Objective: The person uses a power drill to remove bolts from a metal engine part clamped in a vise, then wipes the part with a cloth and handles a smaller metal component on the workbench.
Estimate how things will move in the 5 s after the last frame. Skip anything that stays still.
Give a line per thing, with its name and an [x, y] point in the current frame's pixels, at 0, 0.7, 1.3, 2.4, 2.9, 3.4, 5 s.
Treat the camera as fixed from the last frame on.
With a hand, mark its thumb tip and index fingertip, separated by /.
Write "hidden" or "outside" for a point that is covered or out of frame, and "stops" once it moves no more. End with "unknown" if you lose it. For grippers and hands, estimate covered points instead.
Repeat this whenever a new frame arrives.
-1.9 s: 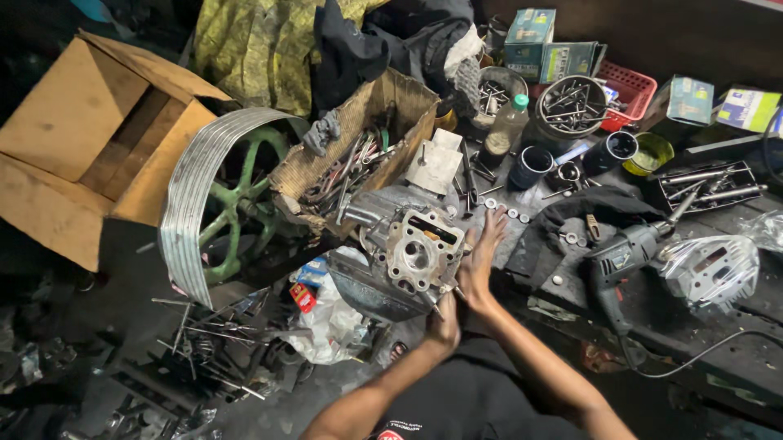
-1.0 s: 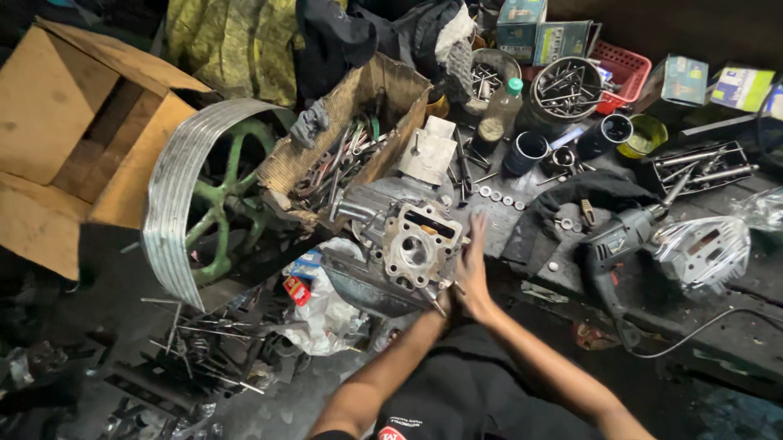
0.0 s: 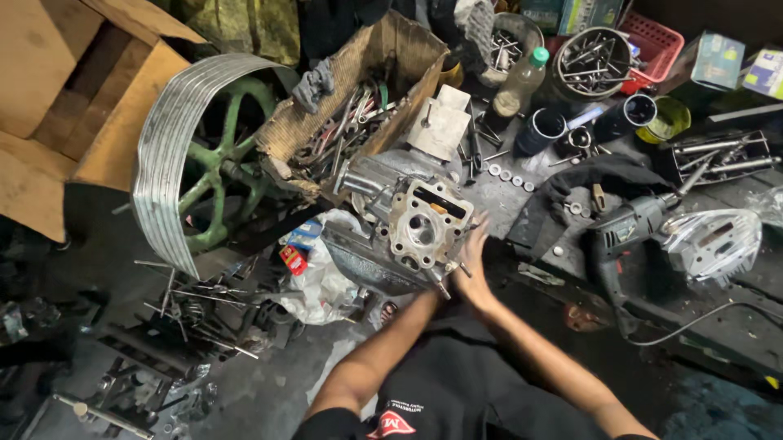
black cloth: [585, 178] [585, 178] [585, 178] [585, 178] [585, 178] [585, 178] [575, 194]
thin black tube: hidden hidden hidden [477, 232] [542, 173] stops
left hand: [445, 234]/[470, 218] [448, 242]/[466, 224] [449, 238]/[471, 231] [381, 288]/[400, 271] [396, 261]/[427, 231] [402, 259]/[421, 235] [283, 351]/[291, 326]
right hand: [458, 231]/[479, 198] [451, 232]/[480, 201] [452, 229]/[479, 200] [476, 267]/[477, 253] [461, 249]/[450, 242] [455, 258]/[442, 250] [623, 153]/[626, 161]

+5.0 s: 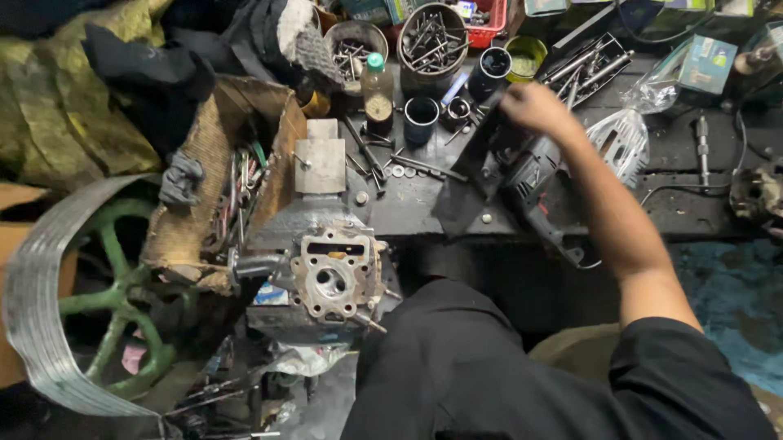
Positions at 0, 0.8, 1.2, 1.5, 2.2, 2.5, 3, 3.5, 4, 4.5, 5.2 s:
black cloth: [487, 153] [425, 227] [462, 209] [440, 213] [435, 290] [462, 274] [551, 258] [506, 237] [495, 218] [450, 238] [431, 272]
steel engine valve: hidden [460, 229] [431, 241] [449, 237] [478, 277] [514, 285] [641, 230] [518, 245] [495, 262] [472, 263] hidden
left hand: outside [422, 263]/[414, 240] [420, 268]/[407, 247] [419, 272]/[406, 248] [441, 300]/[432, 274] [467, 306]/[457, 259] [490, 320]/[487, 304] [490, 278]/[485, 261] [479, 317]/[468, 294] [485, 303]/[485, 295] [509, 310]/[518, 301]
right hand: [506, 101]/[513, 106] [434, 244]/[427, 231] [476, 184]/[470, 177] [468, 202]/[465, 187] [439, 277]/[416, 272] [492, 245]/[486, 246] [647, 249]/[648, 213] [519, 223]/[519, 237] [505, 224]/[505, 230] [478, 245]/[480, 251] [497, 296]/[495, 286]

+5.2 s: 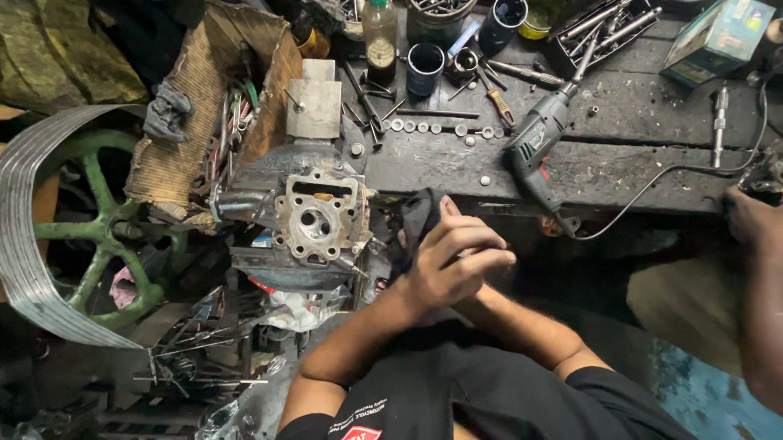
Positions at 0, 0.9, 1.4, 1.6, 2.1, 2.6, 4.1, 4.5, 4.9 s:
black cloth: [418, 220] [420, 196] [424, 212] [452, 195] [455, 196] [452, 177] [448, 176] [444, 182] [443, 183]
steel engine valve: hidden [414, 222] [442, 222] [450, 219] [459, 215] [448, 230] [444, 220] [438, 212] [458, 240]
left hand: [496, 263]/[505, 253] [456, 330]/[427, 312] [488, 291]/[475, 281] [463, 251]/[451, 251] [467, 264]/[471, 258] [454, 289]/[439, 278] [447, 241]/[438, 245] [447, 240]/[443, 244] [453, 279]/[465, 274]
right hand: [484, 250]/[484, 239] [431, 229]/[432, 209] [452, 214]/[451, 216] [462, 209]/[461, 199] [476, 206]/[473, 205] [468, 218]/[481, 159] [455, 215]/[468, 172] [451, 216]/[462, 183] [457, 189]/[458, 157]

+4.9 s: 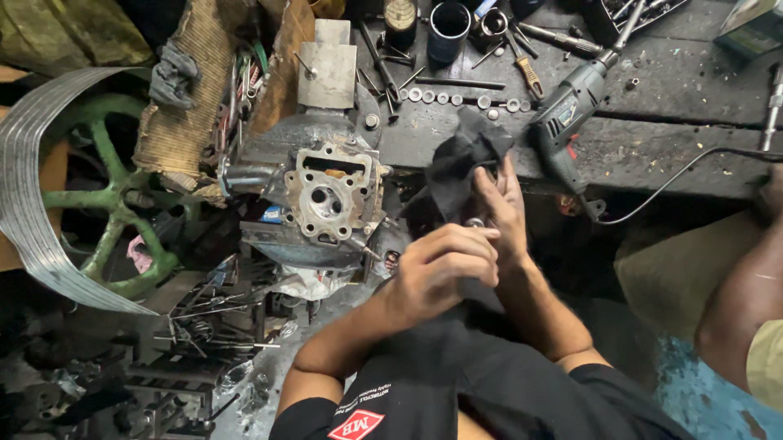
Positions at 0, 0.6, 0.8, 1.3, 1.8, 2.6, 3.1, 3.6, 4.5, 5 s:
black cloth: [462, 161] [455, 159] [451, 163] [456, 181] [470, 208] [463, 253] [480, 291] [452, 268] [445, 238] [478, 243]
steel engine valve: [476, 226] [455, 209] [453, 204] [385, 134] [329, 76] [328, 66] stops
left hand: [468, 265]/[483, 263] [458, 230]/[448, 229] [458, 228]/[451, 227] [471, 291]/[490, 286] [344, 85]/[346, 69] [444, 274]/[468, 217] [465, 320]/[466, 262] [412, 291]/[411, 279] [439, 290]/[430, 283] [486, 313]/[472, 299]
right hand: [478, 168]/[481, 133] [461, 200]/[469, 161] [461, 204]/[463, 168] [476, 191]/[473, 166] [487, 223]/[480, 189] [482, 271]/[473, 264] [535, 314]/[497, 287] [468, 273]/[478, 222] [446, 230]/[424, 219] [473, 205]/[451, 203]

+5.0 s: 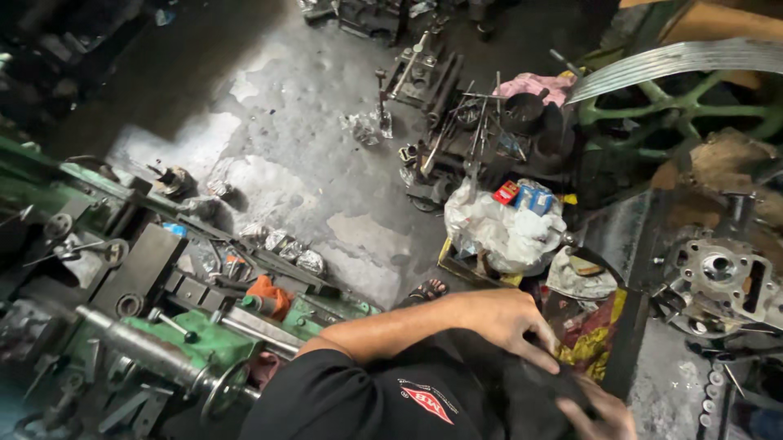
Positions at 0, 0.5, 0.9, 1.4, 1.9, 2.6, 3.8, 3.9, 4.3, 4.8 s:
black cloth: [557, 389] outside [648, 437] [605, 350] [659, 347] [631, 352] [567, 327] [552, 336] [637, 432] [608, 352]
left hand: [547, 374]/[545, 364] [507, 380]/[513, 364] [523, 369]/[537, 361] [561, 360]/[559, 349] [561, 325]/[566, 318] [571, 341]/[578, 337] [525, 317]/[567, 301] [525, 336]/[557, 320] [501, 351]/[522, 350] [554, 365]/[544, 364]
right hand: [561, 397]/[566, 374] outside outside [678, 294]/[701, 286] [768, 329]/[763, 308] [715, 340]/[702, 288] [581, 357]/[578, 353] [573, 360]/[570, 358] [685, 418]/[678, 405] [677, 311]/[686, 309]

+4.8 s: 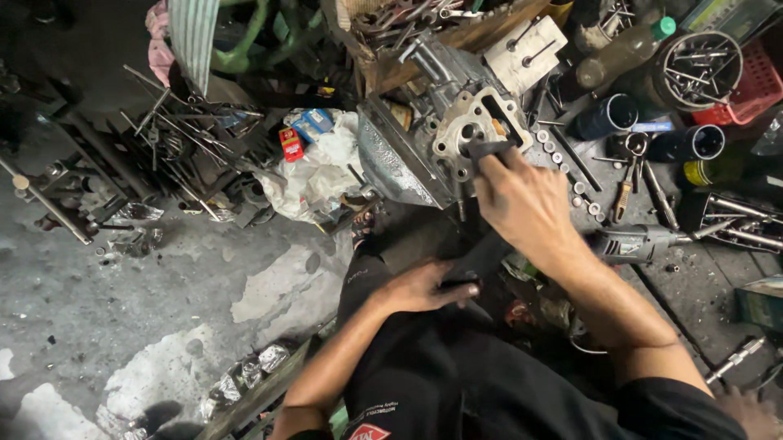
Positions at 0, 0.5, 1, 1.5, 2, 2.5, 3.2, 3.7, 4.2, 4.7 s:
black cloth: [487, 251] [494, 229] [493, 232] [511, 232] [514, 213] [511, 210] [531, 224] [513, 237] [523, 210] [488, 245]
left hand: [474, 293]/[468, 289] [459, 277]/[463, 258] [472, 271]/[479, 263] [470, 275]/[475, 255] [473, 276]/[476, 253] [465, 259]/[480, 249] [448, 271]/[464, 250] [422, 274]/[428, 256] [400, 255]/[420, 242] [444, 298]/[466, 292]
right hand: [485, 180]/[487, 170] [514, 170]/[515, 162] [507, 169]/[496, 158] [526, 170]/[538, 165] [515, 172]/[498, 159] [513, 177]/[493, 168] [571, 152]/[557, 137] [525, 185]/[525, 189] [584, 177]/[568, 153] [505, 212]/[492, 178]

